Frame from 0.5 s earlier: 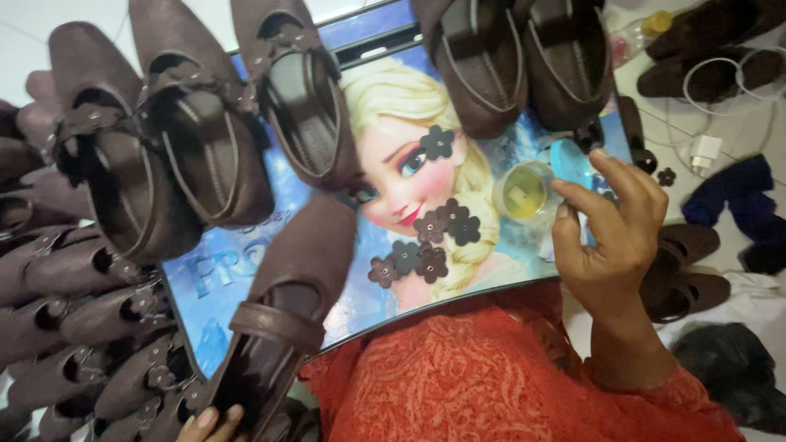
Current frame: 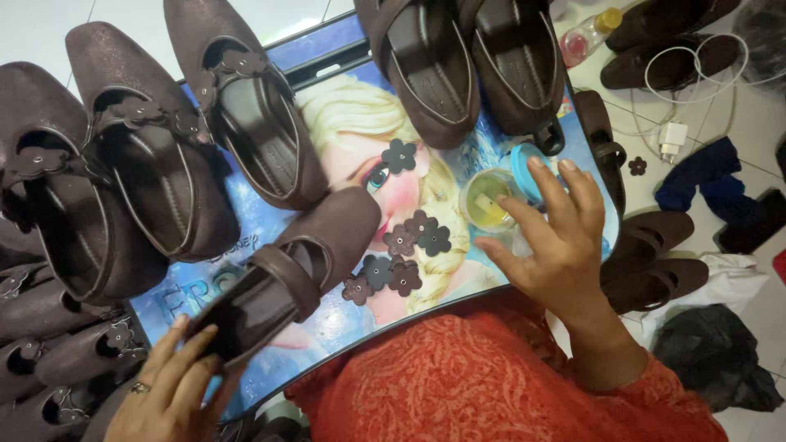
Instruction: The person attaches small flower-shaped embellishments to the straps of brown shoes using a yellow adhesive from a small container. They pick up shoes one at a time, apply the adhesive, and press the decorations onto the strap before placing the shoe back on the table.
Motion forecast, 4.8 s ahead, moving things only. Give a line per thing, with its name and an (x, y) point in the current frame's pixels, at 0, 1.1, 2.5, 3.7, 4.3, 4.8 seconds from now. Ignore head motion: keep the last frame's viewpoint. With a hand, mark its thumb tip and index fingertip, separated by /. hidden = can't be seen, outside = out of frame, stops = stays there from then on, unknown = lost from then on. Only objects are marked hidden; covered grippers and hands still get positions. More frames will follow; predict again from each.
dark flower embellishment: (435, 238) (438, 232) (371, 238) (372, 257) (366, 249) (384, 276)
left hand: (233, 370)/(216, 353) (431, 245)/(425, 233) (358, 249)/(328, 202) (355, 259)/(323, 221) (344, 257)/(312, 223) (360, 271)/(341, 224)
right hand: (479, 237)/(504, 200) (451, 242)/(486, 202) (396, 246)/(365, 238) (394, 251)/(366, 243) (393, 272)/(368, 269) (406, 266)/(419, 202)

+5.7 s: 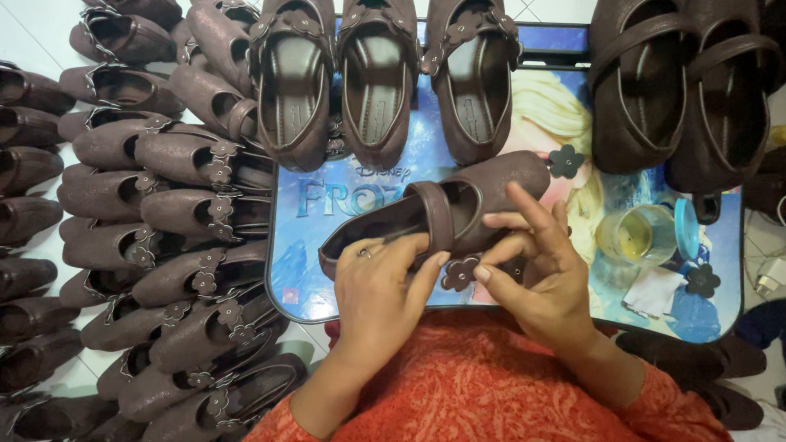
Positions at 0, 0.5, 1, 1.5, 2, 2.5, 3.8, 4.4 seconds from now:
brown strap shoe: (430, 221) (433, 220) (434, 218) (435, 218) (437, 225) (448, 237) (418, 242) (395, 236)
dark flower embellishment: (461, 274) (449, 260) (443, 253) (444, 245) (450, 254) (469, 267) (438, 286) hidden
left hand: (441, 258)/(429, 248) (415, 220)/(416, 192) (420, 223)/(414, 187) (447, 255)/(415, 188) (450, 264)/(427, 223) (468, 278)/(442, 220) (384, 290)/(378, 253) (362, 293)/(361, 256)
right hand: (478, 272)/(512, 188) (468, 263)/(504, 187) (465, 254)/(504, 184) (456, 252)/(498, 182) (486, 264)/(534, 189) (499, 275)/(535, 205) (632, 259)/(726, 229) (526, 253)/(555, 208)

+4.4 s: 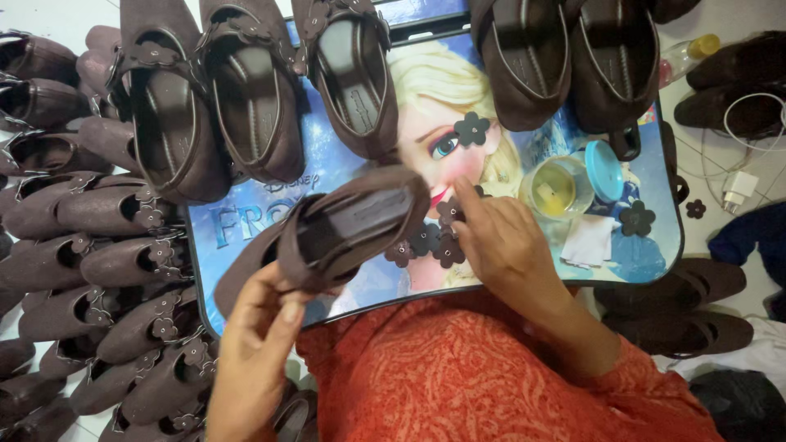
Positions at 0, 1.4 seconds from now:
brown strap shoe: (323, 241) (354, 222)
dark flower embellishment: (451, 211) (465, 265)
left hand: (296, 306)/(295, 268) (460, 265)/(467, 243)
right hand: (458, 227)/(464, 177) (510, 224)/(548, 191)

